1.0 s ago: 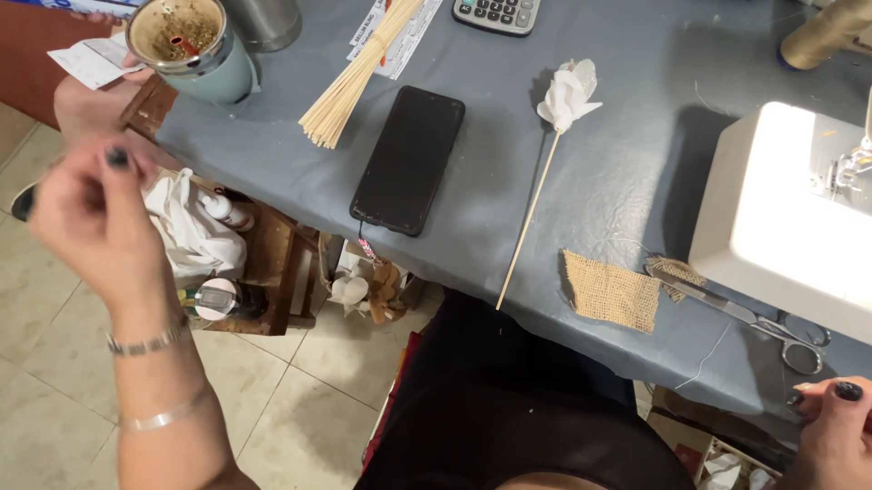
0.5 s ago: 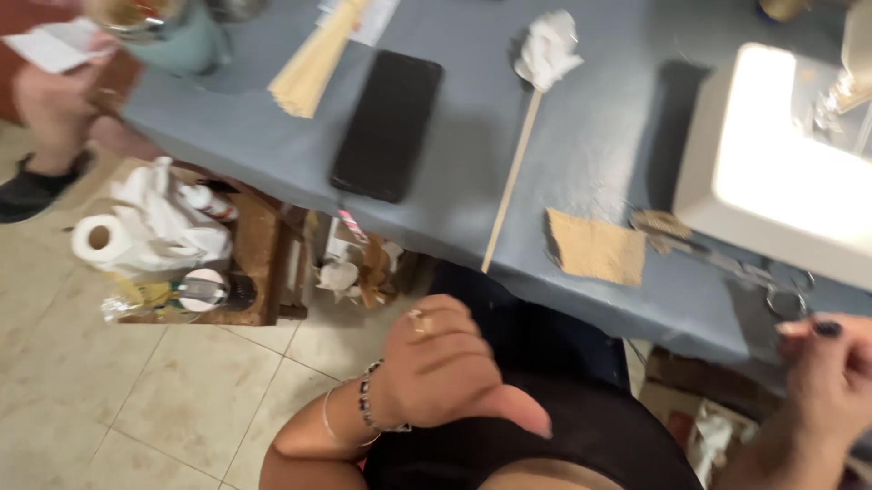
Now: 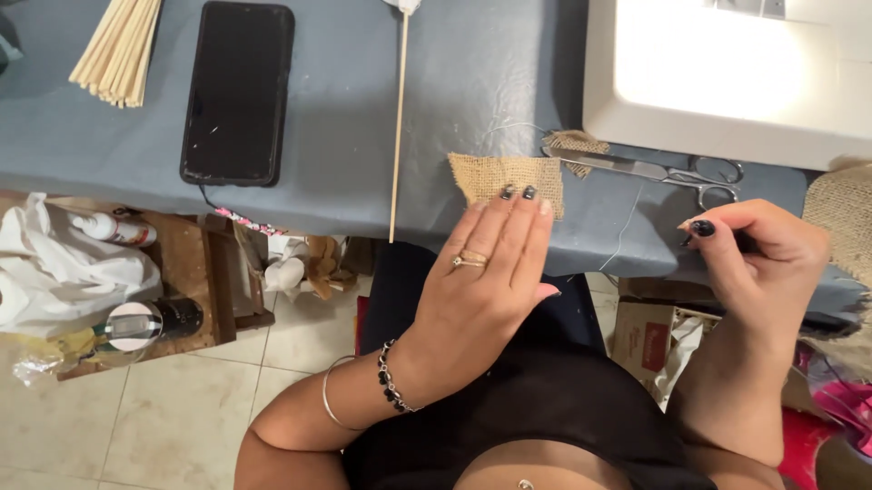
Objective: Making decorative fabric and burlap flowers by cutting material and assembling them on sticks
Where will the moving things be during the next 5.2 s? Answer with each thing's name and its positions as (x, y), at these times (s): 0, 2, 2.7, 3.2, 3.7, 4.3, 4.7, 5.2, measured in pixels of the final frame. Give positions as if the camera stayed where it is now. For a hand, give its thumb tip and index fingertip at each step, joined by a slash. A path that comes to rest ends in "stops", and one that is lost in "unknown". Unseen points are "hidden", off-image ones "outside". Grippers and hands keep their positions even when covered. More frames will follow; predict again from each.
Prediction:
right hand: (704, 211)/(693, 226) (691, 203)/(692, 225) (689, 204)/(691, 220) (699, 213)/(693, 233) (716, 213)/(706, 201) (686, 271)/(689, 275) (568, 364)/(567, 344) (551, 328)/(545, 367)

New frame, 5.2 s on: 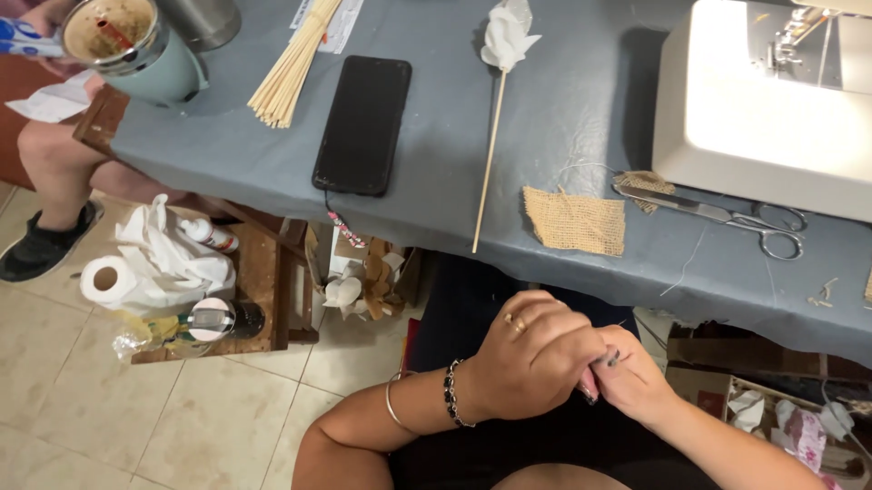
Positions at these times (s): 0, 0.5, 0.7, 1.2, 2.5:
small rectangular burlap piece: (575, 222) (575, 222) (575, 222) (575, 222) (591, 231)
left hand: (582, 352)/(595, 342) (527, 291)/(552, 300) (565, 292)/(592, 302) (604, 324)/(629, 317) (612, 303)/(609, 247)
right hand: (602, 353)/(592, 398) (591, 356)/(574, 357) (612, 341)/(615, 332) (647, 323)/(636, 319) outside

